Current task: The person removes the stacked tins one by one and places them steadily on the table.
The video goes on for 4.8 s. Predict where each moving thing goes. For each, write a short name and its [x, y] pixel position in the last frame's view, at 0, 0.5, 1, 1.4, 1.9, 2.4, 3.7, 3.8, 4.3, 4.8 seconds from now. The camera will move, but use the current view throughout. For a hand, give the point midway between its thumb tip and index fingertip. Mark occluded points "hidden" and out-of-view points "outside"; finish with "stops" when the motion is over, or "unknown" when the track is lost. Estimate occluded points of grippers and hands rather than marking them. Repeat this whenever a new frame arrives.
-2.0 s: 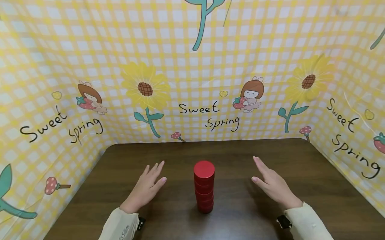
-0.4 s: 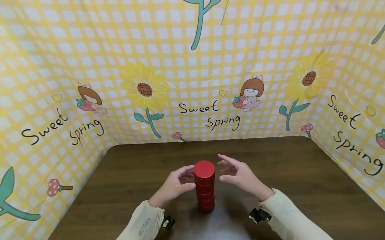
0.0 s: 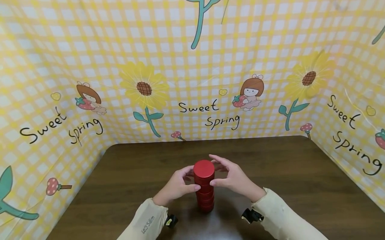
round red tin: [204, 172] [205, 171] [205, 171] [206, 171] [216, 168] [223, 169] [251, 173] [252, 175] [256, 177] [256, 182]
right hand: [201, 167] [197, 167] [197, 168] [198, 168] [208, 165] [214, 165] [242, 171] [243, 172] [248, 174] [248, 179]

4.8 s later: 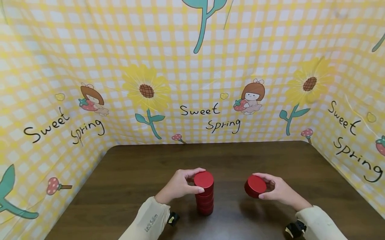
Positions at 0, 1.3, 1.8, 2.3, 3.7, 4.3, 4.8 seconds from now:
round red tin: [256, 186] [248, 196] [249, 198] [248, 200] [245, 198] stops
right hand: [248, 183] [241, 194] [241, 196] [241, 199] [238, 188] [227, 173] [209, 170]

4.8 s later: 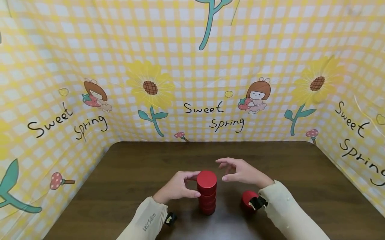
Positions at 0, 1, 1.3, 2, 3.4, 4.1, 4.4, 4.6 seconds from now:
round red tin: [207, 183] [207, 183] [207, 182] [207, 183] [210, 182] [212, 182] [214, 181] [218, 180]
left hand: [197, 181] [201, 187] [201, 188] [201, 189] [202, 188] stops
right hand: [212, 169] [201, 176] [199, 178] [198, 179] [202, 178] [204, 178] [206, 177] [210, 177]

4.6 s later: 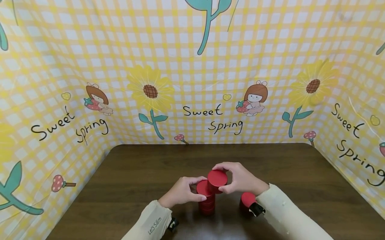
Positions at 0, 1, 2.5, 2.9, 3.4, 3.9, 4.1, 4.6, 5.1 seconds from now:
round red tin: [217, 181] [230, 182] [257, 184] [266, 184] [277, 185] [280, 187] [277, 190] [272, 194] [270, 198]
right hand: [209, 178] [221, 179] [248, 182] [257, 182] [268, 181] [270, 184] [267, 186] [262, 191] [261, 195]

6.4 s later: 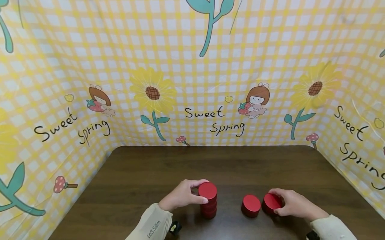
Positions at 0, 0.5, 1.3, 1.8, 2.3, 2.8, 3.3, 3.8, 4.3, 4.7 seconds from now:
left hand: [203, 189] [203, 189] [203, 190] [203, 189] [202, 192] [201, 196] [201, 199] stops
right hand: [263, 202] [263, 202] [262, 202] [262, 197] [259, 189] [248, 186] [235, 186] [221, 187] [206, 190] [202, 189]

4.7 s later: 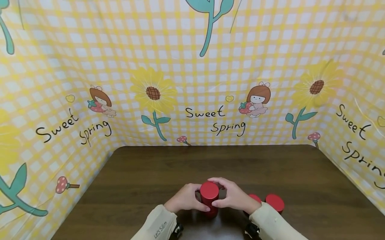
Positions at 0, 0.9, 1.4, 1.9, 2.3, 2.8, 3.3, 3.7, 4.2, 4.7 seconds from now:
round red tin: [209, 193] [209, 194] [211, 193] [216, 191] [219, 190] [224, 189] [230, 191] [233, 193] [240, 193] [247, 194]
right hand: [203, 189] [201, 189] [202, 188] [207, 188] [210, 186] [214, 186] [220, 187] [223, 190] [231, 190] [237, 191]

